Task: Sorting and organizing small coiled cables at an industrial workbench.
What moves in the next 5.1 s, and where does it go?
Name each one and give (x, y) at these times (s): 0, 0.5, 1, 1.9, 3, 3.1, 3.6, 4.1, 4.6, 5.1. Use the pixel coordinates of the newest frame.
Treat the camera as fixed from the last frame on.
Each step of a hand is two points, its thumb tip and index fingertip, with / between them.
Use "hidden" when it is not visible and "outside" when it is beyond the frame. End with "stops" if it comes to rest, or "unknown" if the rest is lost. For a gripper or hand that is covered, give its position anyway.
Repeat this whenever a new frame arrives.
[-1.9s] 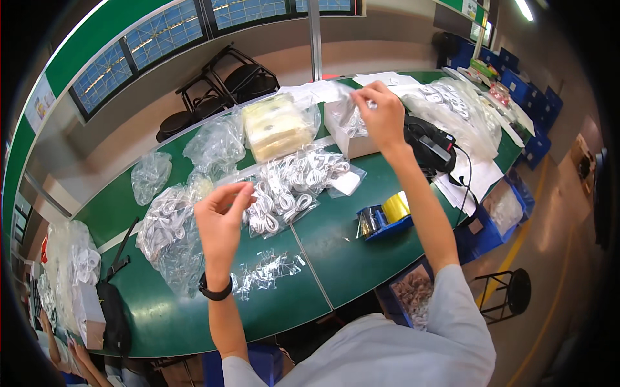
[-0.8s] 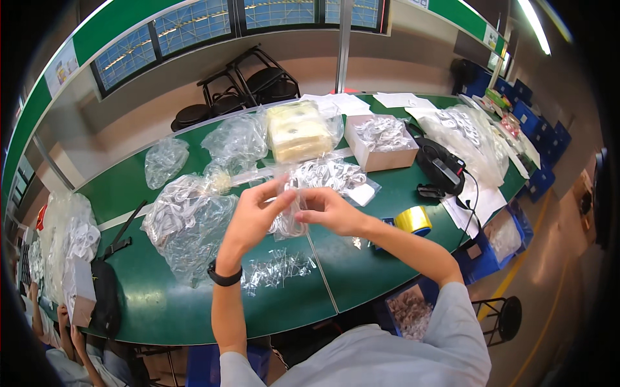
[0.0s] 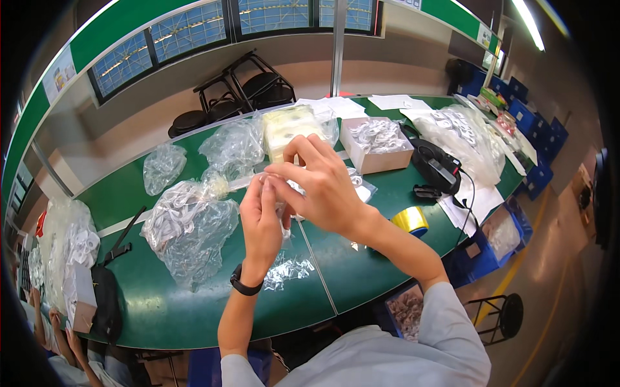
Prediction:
coiled white cable in clear bag: (283, 208) (286, 205) (296, 201) (302, 224) (276, 209) (276, 211) (273, 210) (296, 207) (305, 197) (338, 225)
left hand: (268, 181)/(284, 178) (268, 183)/(284, 181) (284, 187)/(287, 181) (299, 207)/(300, 205) (263, 181)/(271, 181) (268, 182)/(276, 182) (265, 182)/(274, 184) (280, 183)/(289, 177) (294, 194)/(293, 176) (283, 217)/(291, 199)
right hand: (279, 182)/(275, 170) (282, 188)/(270, 176) (294, 186)/(286, 177) (306, 200)/(307, 197) (305, 254)/(304, 251) (307, 272)/(304, 263) (311, 251)/(307, 247) (304, 193)/(304, 185) (315, 178)/(313, 176) (329, 203)/(323, 196)

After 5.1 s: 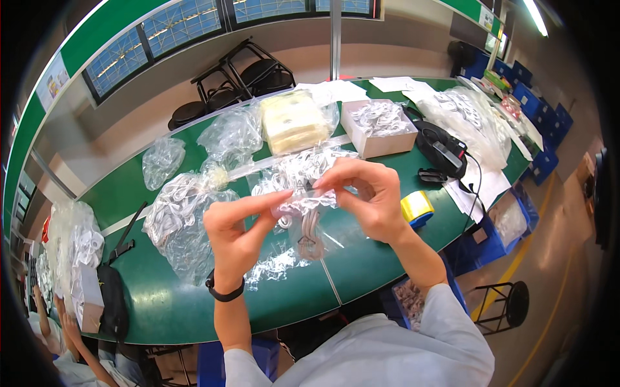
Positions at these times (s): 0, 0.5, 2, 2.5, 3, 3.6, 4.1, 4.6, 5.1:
coiled white cable in clear bag: hidden hidden hidden (299, 194) (303, 196) (261, 201) (271, 212) (294, 222) (276, 217)
left hand: (277, 208)/(284, 189) (273, 233)/(292, 230) (294, 196)/(298, 190) (246, 174)/(250, 167) (254, 178)/(251, 168) (254, 164)/(263, 160) (280, 186)/(287, 181) (296, 195)/(303, 193) (272, 182)/(283, 176)
right hand: (325, 191)/(317, 184) (341, 217)/(324, 220) (324, 195)/(322, 194) (337, 137)/(342, 134) (299, 200)/(314, 200) (268, 199)/(280, 185) (279, 178)/(276, 170) (300, 177)/(300, 175) (314, 210)/(312, 211)

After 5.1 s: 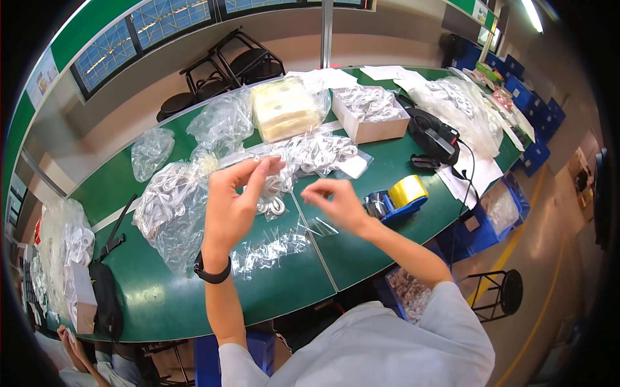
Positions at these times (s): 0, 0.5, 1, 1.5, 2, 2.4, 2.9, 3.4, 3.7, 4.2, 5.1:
coiled white cable in clear bag: (277, 184) (252, 189) (269, 185) (286, 179) (338, 164) (363, 158) (489, 155) (431, 186) (497, 148) (442, 162) (375, 109)
left hand: (265, 164)/(276, 159) (258, 166)/(269, 162) (259, 164)/(269, 160) (268, 164)/(279, 158) (273, 166)/(284, 157) (276, 177)/(280, 167) (282, 224)/(298, 211) (275, 230)/(292, 218) (278, 239)/(271, 202) (291, 192)/(290, 184) (242, 166)/(249, 166)
right hand: (307, 195)/(305, 196) (303, 265)/(300, 240) (314, 224)/(304, 216) (317, 188)/(308, 171) (304, 168)/(304, 164) (316, 166)/(316, 161) (344, 196)/(332, 199) (326, 215)/(324, 203) (338, 202)/(337, 188) (334, 179)/(332, 154) (367, 117)/(371, 115)

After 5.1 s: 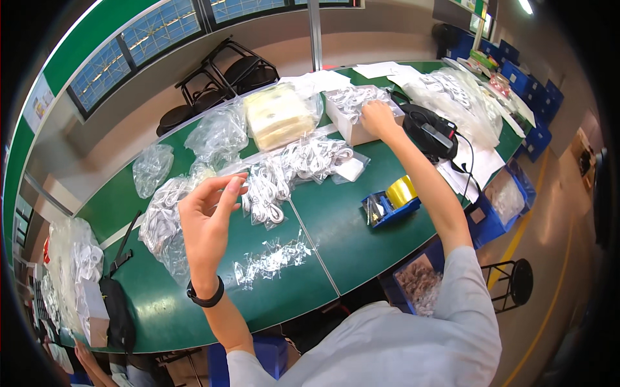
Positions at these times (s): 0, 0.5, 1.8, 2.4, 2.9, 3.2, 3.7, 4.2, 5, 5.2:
coiled white cable in clear bag: hidden (305, 162) (290, 179) (282, 193) (283, 191) (285, 193) (289, 199) (289, 199) (253, 192) (249, 194)
left hand: (233, 180)/(241, 180) (252, 178)/(252, 179) (285, 169)/(285, 158) (273, 170)/(278, 164) (273, 169)/(275, 161) (275, 173)/(276, 163) (284, 179)/(283, 173) (285, 180)/(284, 177) (241, 167)/(244, 165) (238, 167)/(241, 165)
right hand: (361, 116)/(366, 114) (300, 169)/(307, 158) (282, 154)/(286, 151) (282, 158)/(281, 148) (286, 166)/(284, 157) (288, 170)/(286, 162) (292, 176)/(295, 169) (295, 177)/(296, 171) (312, 248)/(309, 245) (315, 263)/(311, 259)

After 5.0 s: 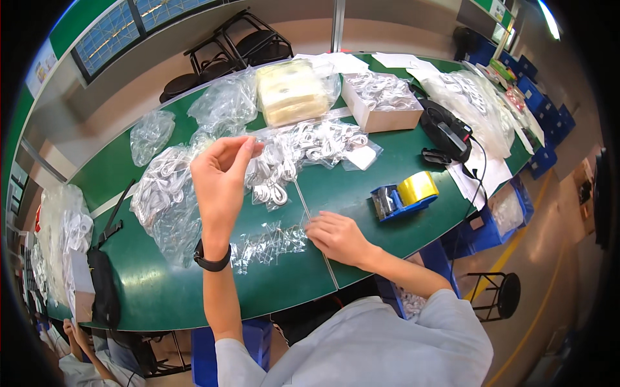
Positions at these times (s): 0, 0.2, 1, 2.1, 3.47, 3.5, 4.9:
coiled white cable in clear bag: (260, 170) (255, 173) (275, 171) (328, 197) (317, 190) (314, 195) hidden
left hand: (250, 142)/(253, 140) (246, 141)/(250, 139) (267, 147)/(269, 144) (285, 161)/(290, 149) (299, 202)/(291, 176) (302, 198)/(292, 172) (259, 154)/(261, 146)
right hand: (313, 236)/(311, 232) (315, 252)/(310, 247) (317, 206)/(315, 179) (336, 152)/(330, 147) (337, 182)/(327, 172) (336, 183)/(325, 173) (322, 147)/(333, 139)

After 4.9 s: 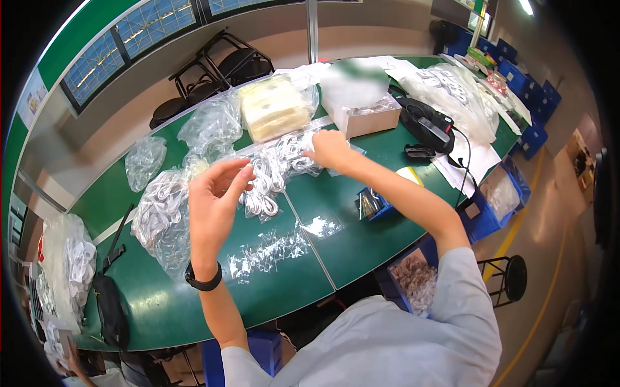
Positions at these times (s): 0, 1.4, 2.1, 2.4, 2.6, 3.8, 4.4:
coiled white cable in clear bag: (312, 155) (268, 189) (269, 186) (252, 196) (260, 205) (272, 193) (281, 196)
left hand: (247, 168)/(249, 161) (255, 164)/(270, 165) (251, 163)/(257, 157) (231, 164)/(244, 168) (244, 167)/(255, 176) (259, 163)/(264, 157) (272, 178)/(274, 170)
right hand: (309, 157)/(320, 148) (267, 160)/(261, 149) (277, 156)/(274, 152) (278, 154)/(263, 132) (267, 189)/(254, 170) (272, 160)/(270, 154) (277, 175)/(279, 167)

